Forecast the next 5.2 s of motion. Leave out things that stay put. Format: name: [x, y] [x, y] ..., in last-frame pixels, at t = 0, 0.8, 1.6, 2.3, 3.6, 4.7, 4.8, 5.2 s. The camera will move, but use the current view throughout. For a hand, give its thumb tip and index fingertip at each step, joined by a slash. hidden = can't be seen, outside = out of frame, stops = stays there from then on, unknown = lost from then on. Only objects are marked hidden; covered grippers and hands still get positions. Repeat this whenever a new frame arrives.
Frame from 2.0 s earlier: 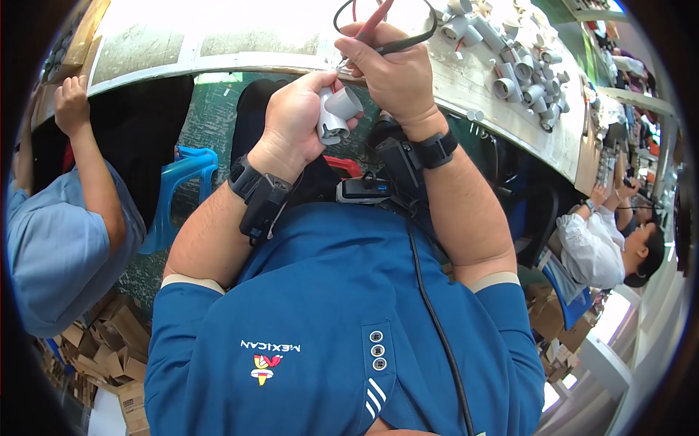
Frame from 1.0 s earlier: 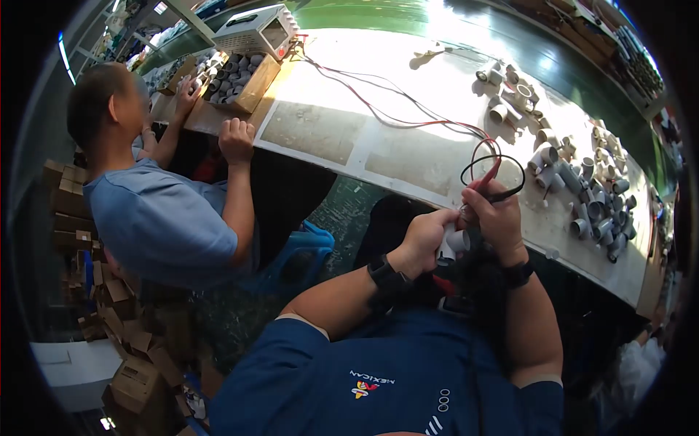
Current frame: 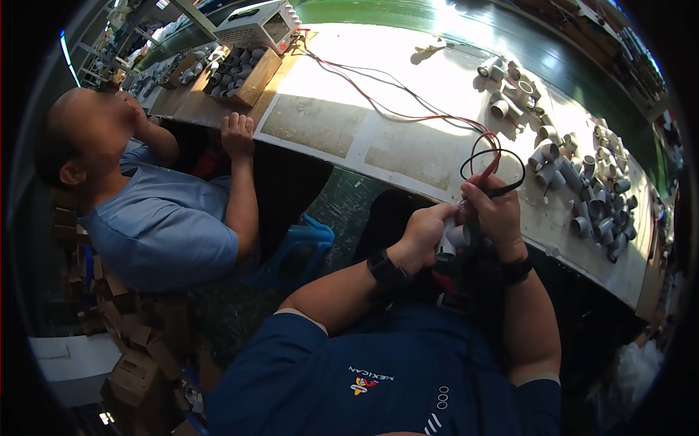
red and black test probes: [489, 181] [531, 182] [534, 185] [478, 178] [476, 180] [475, 170] [485, 181] [496, 164]
gray plastic T-shaped housing: [454, 239] [329, 111] hidden hidden hidden hidden hidden hidden
gray plastic T-shaped housing: [506, 107] [506, 107] [479, 109] [442, 233] [446, 234] [447, 225] [456, 234] [449, 212]
left hand: [453, 203]/[462, 216] [331, 74]/[320, 73] [484, 102]/[482, 99] [442, 204]/[454, 215] [445, 204]/[461, 214] [447, 192]/[462, 203] [454, 200]/[468, 213] [429, 175]/[438, 185]
right hand: [466, 185]/[467, 186] [513, 179]/[510, 178] [515, 182]/[511, 181] [459, 183]/[458, 181] [455, 187]/[455, 187] [457, 174]/[458, 177] [465, 184]/[465, 186] [480, 167]/[477, 172]

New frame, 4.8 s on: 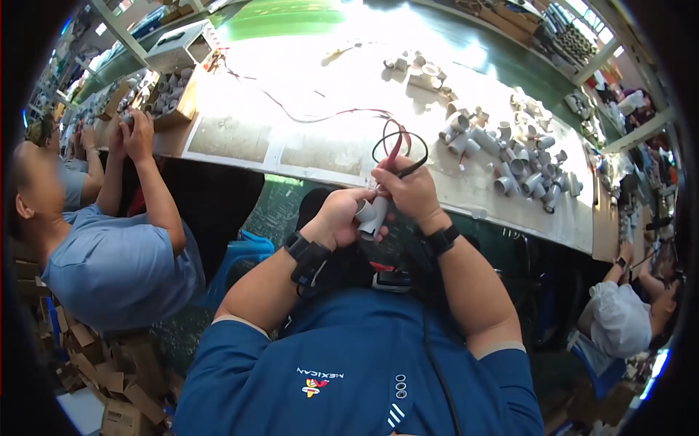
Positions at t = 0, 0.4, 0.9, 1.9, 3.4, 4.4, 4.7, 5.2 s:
red and black test probes: [394, 163] [403, 146] [431, 157] [430, 143] [444, 153] [457, 132] [461, 133] [458, 152]
gray plastic T-shaped housing: [371, 216] [359, 195] [321, 170] [251, 125] hidden hidden hidden hidden
left hand: [368, 187]/[386, 197] [339, 168]/[350, 176] [239, 112]/[226, 104] [463, 229]/[453, 237] [373, 134]/[379, 139] [475, 222]/[464, 216] [471, 223]/[464, 213] [456, 229]/[450, 218]
right hand: [374, 170]/[376, 172] [387, 151]/[386, 157] [413, 155]/[410, 160] [420, 148]/[427, 148] [416, 157]/[417, 155] [444, 134]/[447, 136] [442, 134]/[442, 138] [443, 152]/[439, 153]

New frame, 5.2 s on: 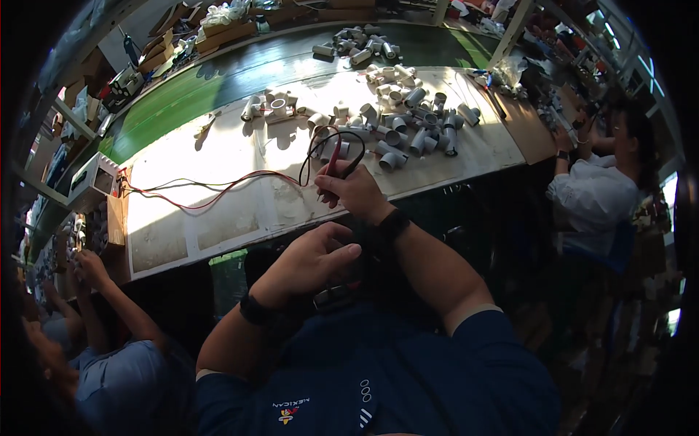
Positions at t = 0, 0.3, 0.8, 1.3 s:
red and black test probes: [334, 168] [341, 164] [349, 140] [330, 147]
left hand: [352, 245]/[349, 235] [291, 105]/[285, 97] [312, 46]/[317, 31] [314, 46]/[327, 40]
right hand: [319, 177]/[318, 179] [332, 176]/[332, 175] [356, 147]/[350, 145] [359, 146]/[345, 150]

